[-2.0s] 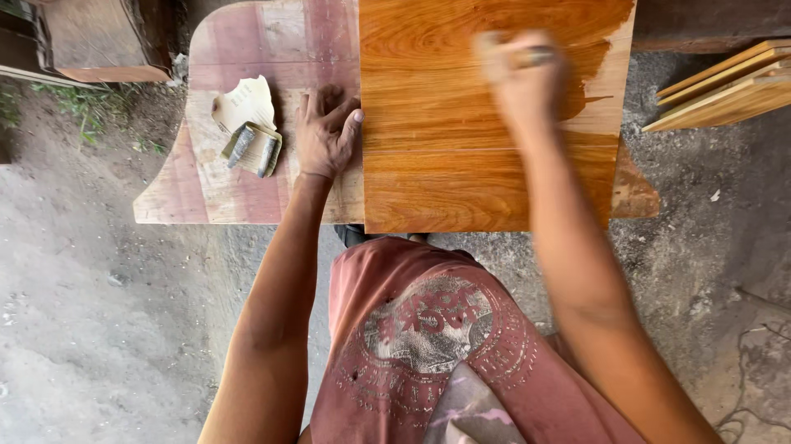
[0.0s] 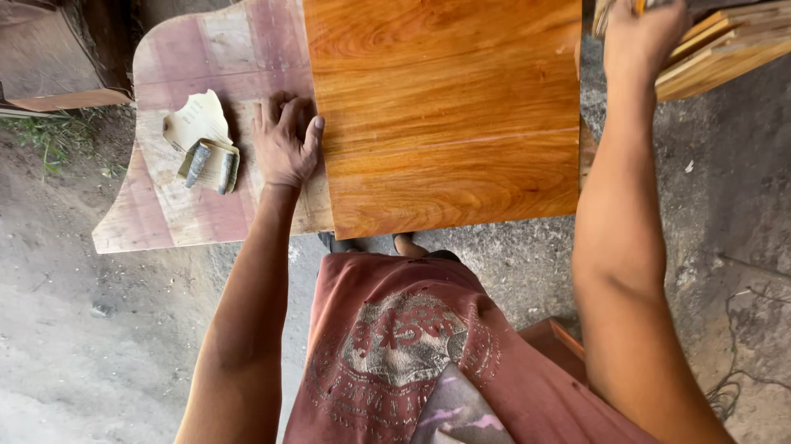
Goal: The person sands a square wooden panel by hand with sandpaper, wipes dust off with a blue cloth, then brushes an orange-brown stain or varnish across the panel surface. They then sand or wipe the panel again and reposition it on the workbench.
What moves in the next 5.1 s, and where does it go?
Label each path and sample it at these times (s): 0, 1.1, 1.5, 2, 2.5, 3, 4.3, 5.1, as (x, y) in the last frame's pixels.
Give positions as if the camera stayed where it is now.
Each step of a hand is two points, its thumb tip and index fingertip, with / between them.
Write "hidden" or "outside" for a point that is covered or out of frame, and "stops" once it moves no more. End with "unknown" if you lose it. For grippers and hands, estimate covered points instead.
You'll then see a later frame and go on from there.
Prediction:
paintbrush with yellow handle: (622, 7) (395, 156) (491, 115) (596, 173) (588, 188) (357, 217) (581, 117) (517, 85)
left hand: (326, 113)/(309, 99) (307, 90)/(310, 82) (307, 222)/(304, 210) (273, 218)/(274, 213) (313, 214)/(313, 209) (298, 189)/(301, 182) (315, 164)/(299, 143) (327, 167)/(311, 144)
right hand: (610, 2)/(621, 4) (415, 154)/(422, 153) (484, 126)/(487, 123) (557, 159)/(558, 161) (572, 181)/(575, 180) (374, 214)/(377, 210) (574, 105)/(576, 109) (506, 76)/(512, 74)

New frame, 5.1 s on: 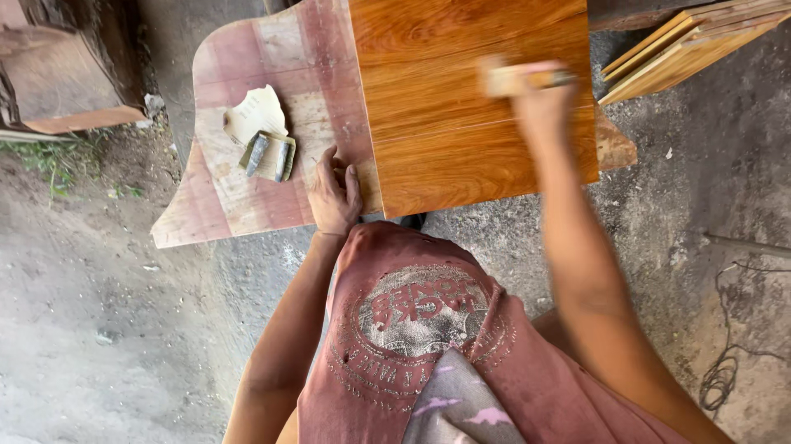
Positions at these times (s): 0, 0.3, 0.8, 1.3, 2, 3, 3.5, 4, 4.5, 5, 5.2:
square wooden panel: (473, 94) (473, 94) (473, 94) (473, 94) (473, 94) (472, 91) (453, 82) (477, 112) (496, 135) (489, 109) (499, 123)
paintbrush with yellow handle: (524, 79) (598, 49) (581, 28) (373, 41) (353, 22) (644, 267) (611, 227) (602, 184) (580, 216) (558, 228) (562, 215)
left hand: (350, 167)/(334, 145) (355, 166)/(339, 146) (359, 168)/(343, 148) (359, 167)/(343, 148) (363, 169)/(346, 149) (393, 195)/(401, 204) (333, 158)/(339, 175) unknown
right hand: (514, 71)/(519, 70) (586, 32)/(579, 42) (555, 12)/(576, 6) (378, 36)/(382, 34) (369, 2)/outside (654, 260)/(663, 259) (617, 225)/(622, 224) (618, 176)/(614, 176) (582, 195)/(581, 198) (552, 215)/(553, 216) (557, 213)/(555, 208)

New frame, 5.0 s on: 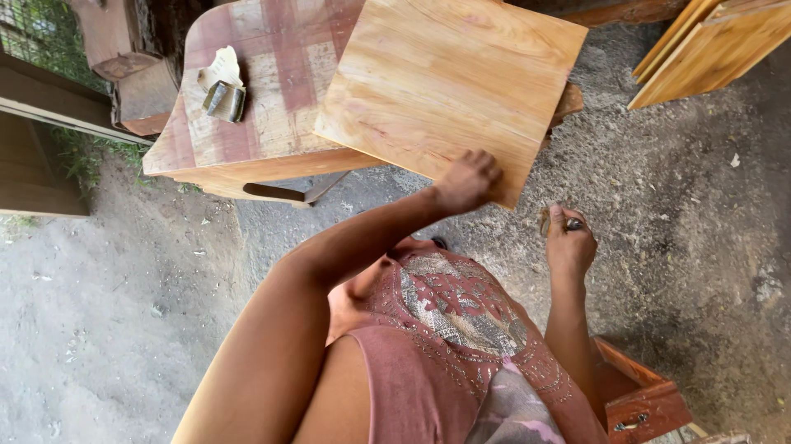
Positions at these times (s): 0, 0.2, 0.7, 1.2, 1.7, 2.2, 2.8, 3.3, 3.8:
square wooden panel: (455, 86) (458, 93) (474, 87) (442, 69) (402, 54) stops
paintbrush with yellow handle: (560, 222) (566, 209) (592, 190) (597, 120) outside hidden hidden hidden hidden
folded dark gray sandpaper: (224, 101) (224, 101) (224, 101) (224, 101) (224, 101) (224, 101) (241, 115) (194, 151) (186, 153)
torn cream sandpaper piece: (221, 69) (221, 69) (221, 69) (221, 69) (221, 69) (221, 69) (221, 69) (254, 75) hidden
left hand: (488, 193)/(491, 169) (422, 129)/(400, 97) (381, 139)/(349, 131) (357, 142)/(352, 143) (319, 156)/(318, 166) (299, 225)/(280, 219) (275, 127)/(265, 113) (260, 172)/(258, 145) (244, 183)/(245, 161)
right hand: (551, 206)/(556, 210) (558, 206)/(560, 203) (591, 178)/(590, 179) (580, 120)/(593, 106) outside outside (416, 127)/(422, 122) (302, 158)/(291, 96) (393, 126)/(387, 90)

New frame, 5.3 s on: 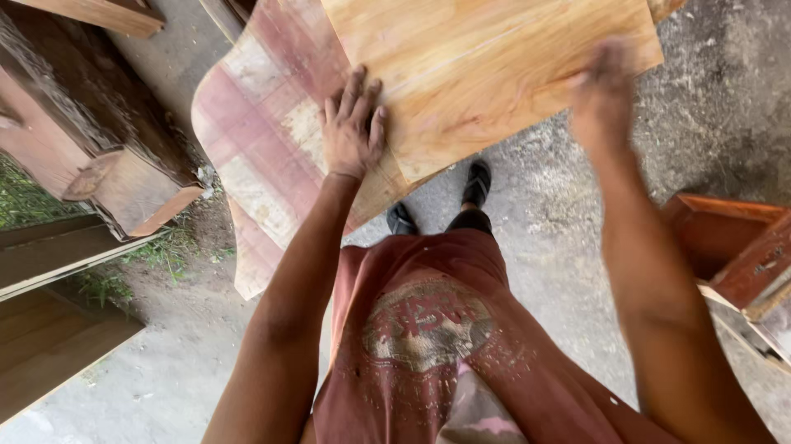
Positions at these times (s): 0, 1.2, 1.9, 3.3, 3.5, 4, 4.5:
left hand: (383, 110)/(377, 79) (381, 111)/(367, 81) (371, 110)/(369, 83) (377, 116)/(354, 88) stops
right hand: (562, 81)/(563, 59) (574, 81)/(588, 53) (444, 143)/(423, 119) (540, 5)/outside (473, 51)/(473, 21) (538, 17)/outside (608, 5)/outside

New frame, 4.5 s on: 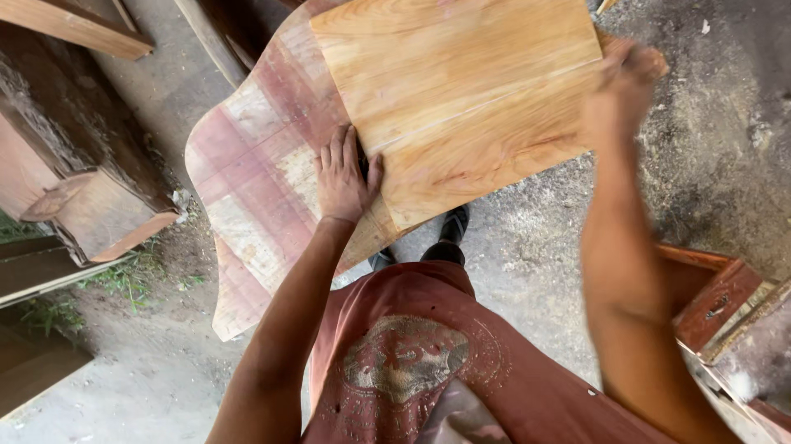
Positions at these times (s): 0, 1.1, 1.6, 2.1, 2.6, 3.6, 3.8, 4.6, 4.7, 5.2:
left hand: (377, 156)/(348, 127) (357, 139)/(330, 101) (376, 155)/(347, 117) (380, 156)/(352, 119) (385, 158)/(355, 120) (390, 157)/(360, 120) (389, 158)/(360, 120) (368, 156)/(343, 127) (373, 160)/(342, 131) (377, 167)/(352, 145)
right hand: (578, 75)/(592, 53) (487, 110)/(503, 78) (522, 118)/(533, 91) (542, 114)/(549, 91) (541, 108)/(545, 83) (524, 109)/(532, 85) (535, 107)/(530, 90) (448, 104)/(432, 83) (508, 67)/(501, 43) (485, 79)/(468, 64)

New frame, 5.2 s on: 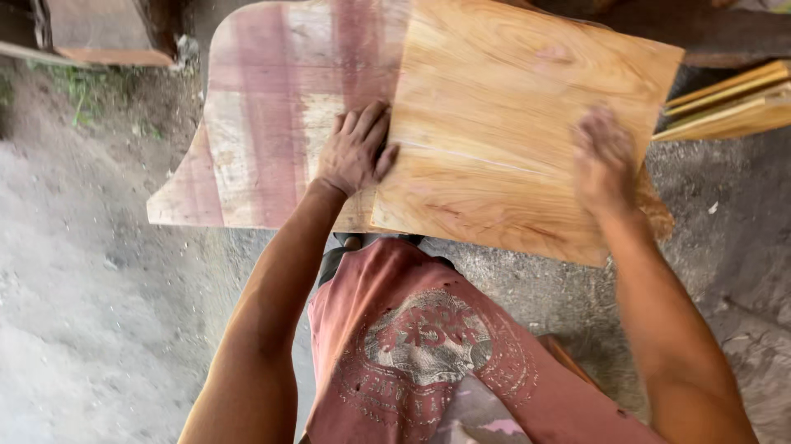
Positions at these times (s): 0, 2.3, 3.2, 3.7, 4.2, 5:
left hand: (394, 145)/(385, 109) (396, 149)/(401, 107) (397, 149)/(402, 109) (395, 146)/(398, 105) (368, 102)/(359, 82) (399, 119)/(404, 94)
right hand: (535, 134)/(531, 111) (568, 64)/(573, 42) (479, 4)/outside (447, 59)/(440, 12) (413, 97)/(417, 57) (454, 210)/(455, 194)

